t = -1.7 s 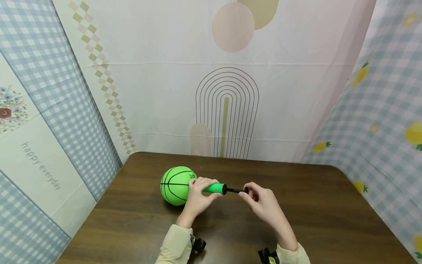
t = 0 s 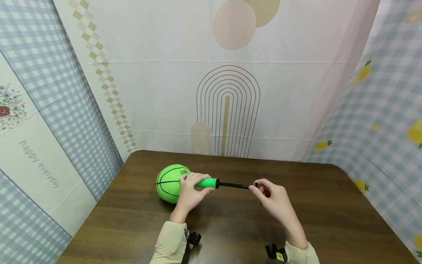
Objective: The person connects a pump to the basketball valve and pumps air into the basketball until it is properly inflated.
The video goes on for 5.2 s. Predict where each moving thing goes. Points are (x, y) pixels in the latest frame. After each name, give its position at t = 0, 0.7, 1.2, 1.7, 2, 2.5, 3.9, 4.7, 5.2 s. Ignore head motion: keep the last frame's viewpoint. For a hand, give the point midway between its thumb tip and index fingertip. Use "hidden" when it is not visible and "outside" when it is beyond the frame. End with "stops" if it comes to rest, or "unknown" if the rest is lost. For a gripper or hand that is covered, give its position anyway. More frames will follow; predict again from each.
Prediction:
green basketball: (175, 183) (185, 185) (183, 184) (178, 184) (176, 184) (178, 184) (183, 184) (179, 184) (184, 184)
green hand pump with black plunger: (203, 182) (219, 190) (219, 190) (210, 186) (206, 184) (210, 187) (220, 192) (214, 188) (222, 192)
left hand: (214, 184) (229, 192) (230, 193) (221, 188) (218, 186) (221, 188) (231, 195) (225, 190) (232, 194)
right hand: (251, 188) (236, 193) (238, 196) (253, 192) (258, 191) (252, 193) (245, 199) (259, 191) (234, 191)

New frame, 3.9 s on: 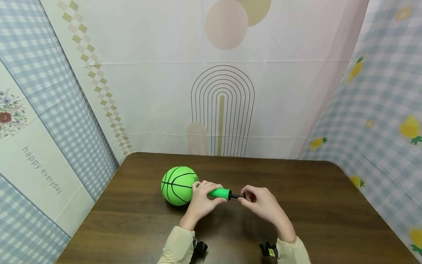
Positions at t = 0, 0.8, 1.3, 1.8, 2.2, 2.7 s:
left hand: (227, 195) (221, 190) (228, 194) (225, 194) (205, 190) (197, 185)
right hand: (241, 198) (255, 191) (230, 191) (229, 199) (227, 198) (225, 195)

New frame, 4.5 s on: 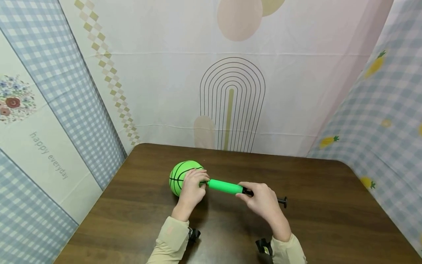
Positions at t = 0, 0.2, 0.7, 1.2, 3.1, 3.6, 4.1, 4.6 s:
green basketball: (187, 180) (187, 180) (185, 180) (185, 180) (177, 178) (182, 177) stops
green hand pump with black plunger: (227, 187) (227, 187) (223, 185) (221, 182) (283, 176) (268, 185) (270, 204) (271, 204)
left hand: (209, 181) (209, 181) (216, 184) (214, 182) (198, 173) (205, 177) (202, 177) (199, 172)
right hand: (237, 192) (238, 192) (243, 192) (258, 188) (285, 179) (273, 186) (275, 205) (277, 209)

